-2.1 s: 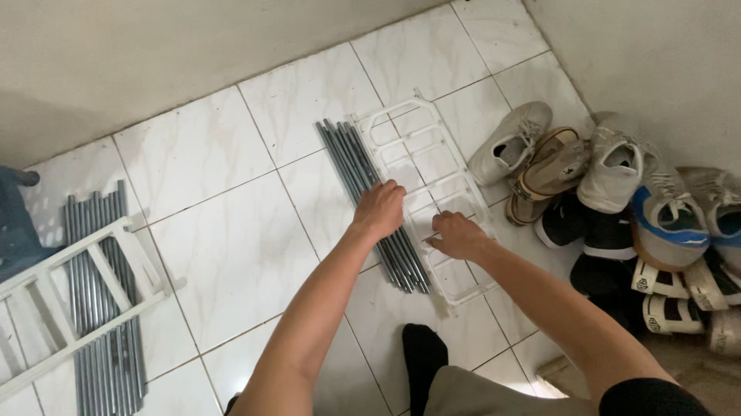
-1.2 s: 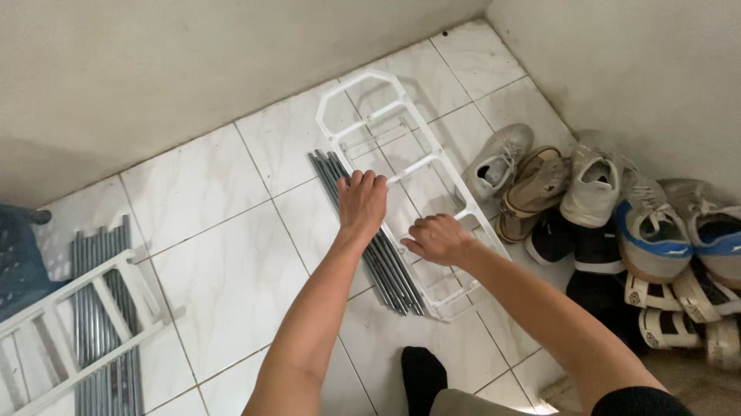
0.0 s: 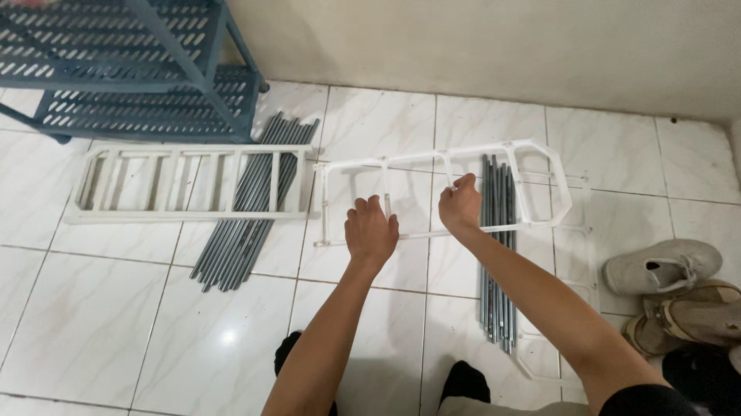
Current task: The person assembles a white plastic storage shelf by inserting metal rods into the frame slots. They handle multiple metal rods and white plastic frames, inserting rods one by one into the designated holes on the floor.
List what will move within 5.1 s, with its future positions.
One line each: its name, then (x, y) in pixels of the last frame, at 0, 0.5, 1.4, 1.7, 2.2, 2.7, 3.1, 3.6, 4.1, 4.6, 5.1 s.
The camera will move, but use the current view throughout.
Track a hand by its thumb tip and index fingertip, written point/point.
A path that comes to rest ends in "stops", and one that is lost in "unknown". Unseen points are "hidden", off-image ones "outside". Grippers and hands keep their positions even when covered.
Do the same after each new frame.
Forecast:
white plastic shelf frame: (442, 194) (419, 215) (393, 218) (390, 215) (393, 215) (404, 206) (404, 205) (400, 206) (393, 204) (396, 215) (399, 231)
left hand: (392, 220)/(375, 204) (370, 234)/(363, 216) (347, 235)/(339, 211) (417, 252)/(414, 223) (442, 264)/(459, 252) (453, 242)/(467, 236) (463, 246)/(470, 236) (458, 250)/(465, 238) (447, 248)/(455, 237) (449, 257)/(466, 249) (452, 268)/(467, 261)
right hand: (449, 189)/(459, 184) (424, 216)/(435, 212) (406, 228)/(409, 218) (420, 232)/(414, 218) (502, 255)/(500, 241) (493, 247)/(510, 223) (480, 251)/(501, 225) (487, 247)/(503, 218) (494, 247)/(513, 220) (497, 245)/(509, 239) (504, 236)/(511, 237)

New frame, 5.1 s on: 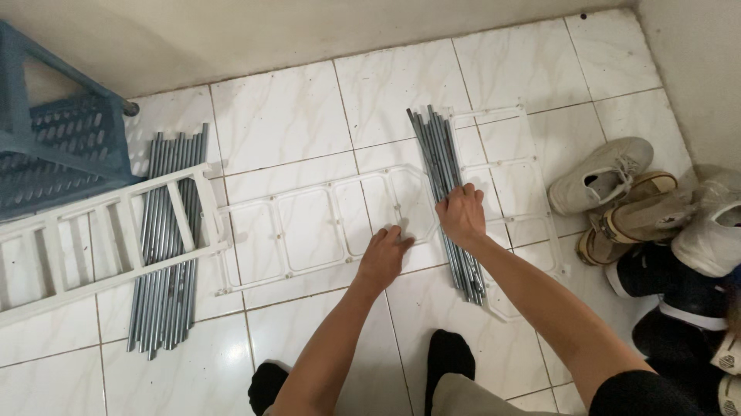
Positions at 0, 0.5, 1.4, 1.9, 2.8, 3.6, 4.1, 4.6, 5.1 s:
gray metal rod: (445, 203) (405, 170) (249, 204) (242, 243) (200, 237) (118, 174) (108, 191) (109, 191) (136, 198)
left hand: (398, 253)/(412, 241) (405, 208)/(400, 191) (245, 233)/(237, 220) (231, 264)/(238, 248) (205, 256)/(196, 244) (156, 199)/(153, 201) (157, 207)/(156, 206) (151, 202)/(153, 199) (164, 184)/(169, 219)
right hand: (443, 203)/(452, 201) (408, 179)/(410, 181) (276, 231)/(264, 198) (283, 251)/(275, 221) (290, 253)/(282, 223) (232, 261)/(230, 220) (234, 260)/(224, 223) (232, 261)/(223, 222) (234, 262)/(228, 225)

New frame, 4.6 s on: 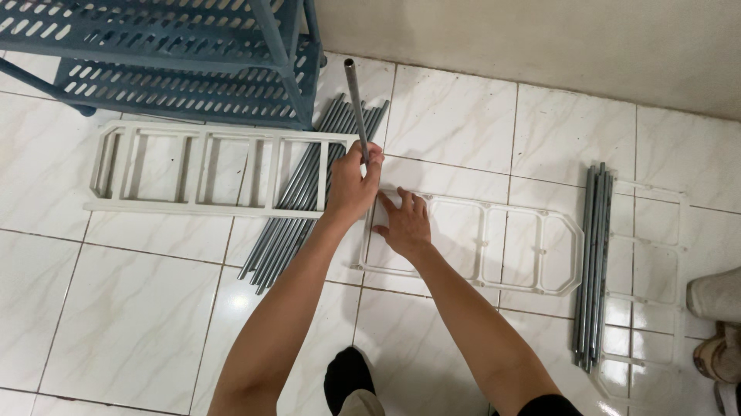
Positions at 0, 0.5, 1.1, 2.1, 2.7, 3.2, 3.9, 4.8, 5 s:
gray metal rod: (361, 132) (372, 146) (388, 136) (375, 149) (381, 127) (368, 134) stops
left hand: (379, 154)/(378, 152) (390, 141)/(377, 174) (397, 144)/(384, 174) (392, 157)/(373, 177) (398, 164)/(381, 148) (473, 190)/(483, 180) (577, 238)/(581, 235) (562, 249)/(566, 245) (560, 248)/(563, 244)
right hand: (375, 231)/(380, 192) (376, 232)/(382, 196) (376, 234)/(381, 197) (376, 232)/(385, 199) (393, 221)/(394, 183) (492, 204)/(482, 168) (606, 262)/(602, 260) (580, 267)/(582, 267) (578, 266)/(583, 267)

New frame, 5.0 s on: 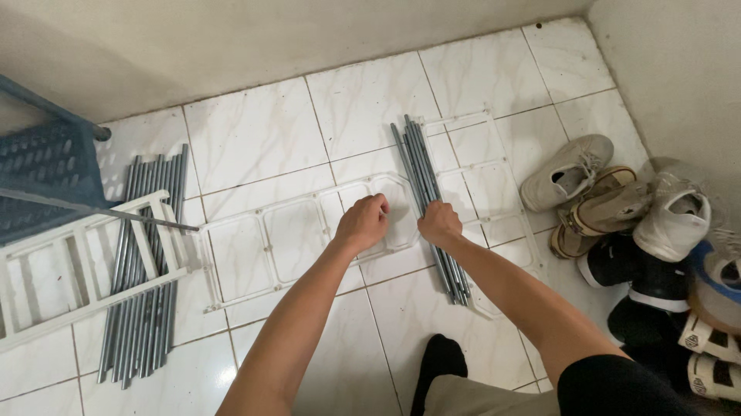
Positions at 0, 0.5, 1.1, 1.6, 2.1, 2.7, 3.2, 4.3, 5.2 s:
gray metal rod: (423, 213) (369, 168) (162, 165) (128, 198) (171, 189) (180, 190) (201, 191) (214, 169) (213, 164)
left hand: (379, 218)/(383, 213) (362, 187)/(348, 178) (207, 187)/(213, 181) (194, 198)/(181, 220) (218, 181)/(207, 213) (222, 179)/(209, 211) (214, 175)/(220, 210) (226, 202)/(229, 190) (229, 190)/(225, 193)
right hand: (424, 220)/(431, 218) (375, 193)/(383, 188) (265, 189)/(260, 180) (277, 240)/(266, 213) (273, 250)/(266, 214) (272, 249)/(267, 215) (274, 242)/(271, 218) (276, 242)/(261, 211) (285, 245)/(266, 217)

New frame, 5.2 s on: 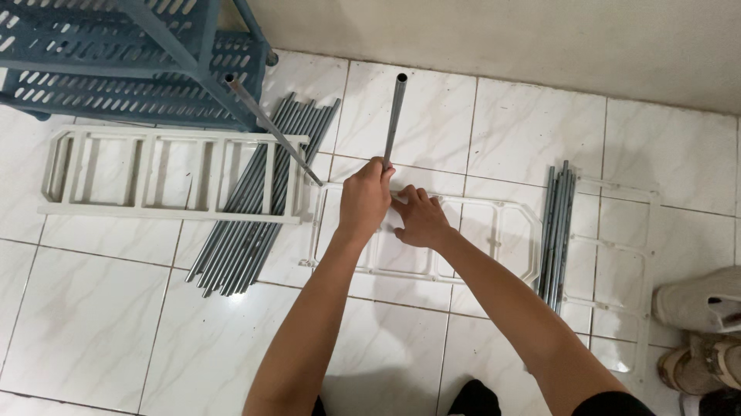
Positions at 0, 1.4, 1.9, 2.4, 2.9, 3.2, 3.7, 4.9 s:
gray metal rod: (390, 139) (396, 140) (395, 151) (398, 148) (400, 144) (394, 148) (391, 141) (402, 129)
left hand: (392, 168)/(386, 169) (388, 180)/(387, 169) (387, 184)/(386, 182) (390, 180)/(386, 181) (386, 180)/(388, 178) (385, 178)/(387, 173) (393, 177)/(387, 170) (513, 258)/(513, 255)
right hand: (398, 235)/(391, 201) (409, 236)/(390, 201) (409, 238)/(388, 196) (406, 238)/(395, 204) (411, 236)/(389, 195) (410, 235)/(389, 193) (412, 238)/(393, 197) (549, 293)/(559, 294)

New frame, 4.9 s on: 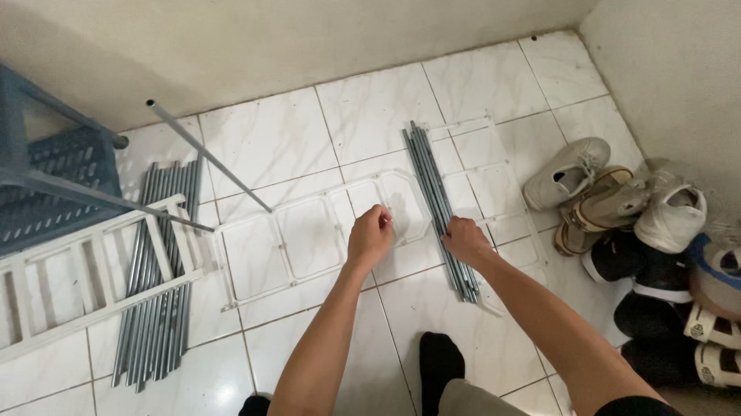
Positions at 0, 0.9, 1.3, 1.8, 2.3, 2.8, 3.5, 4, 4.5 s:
gray metal rod: hidden (438, 214) (418, 201) (340, 179) (250, 169) (246, 152) (286, 155) (302, 159) (310, 163)
left hand: (388, 223)/(388, 220) (383, 236)/(383, 233) (387, 229)/(385, 227) (348, 202)/(347, 199) (282, 193)/(289, 190) (292, 168)/(283, 179) (312, 149)/(301, 178) (323, 153)/(311, 182) (320, 154)/(318, 185)
right hand: (444, 237)/(453, 234) (445, 237)/(453, 224) (416, 231)/(425, 221) (349, 223)/(351, 211) (348, 223)/(339, 197) (338, 244)/(331, 198) (337, 253)/(332, 203) stops

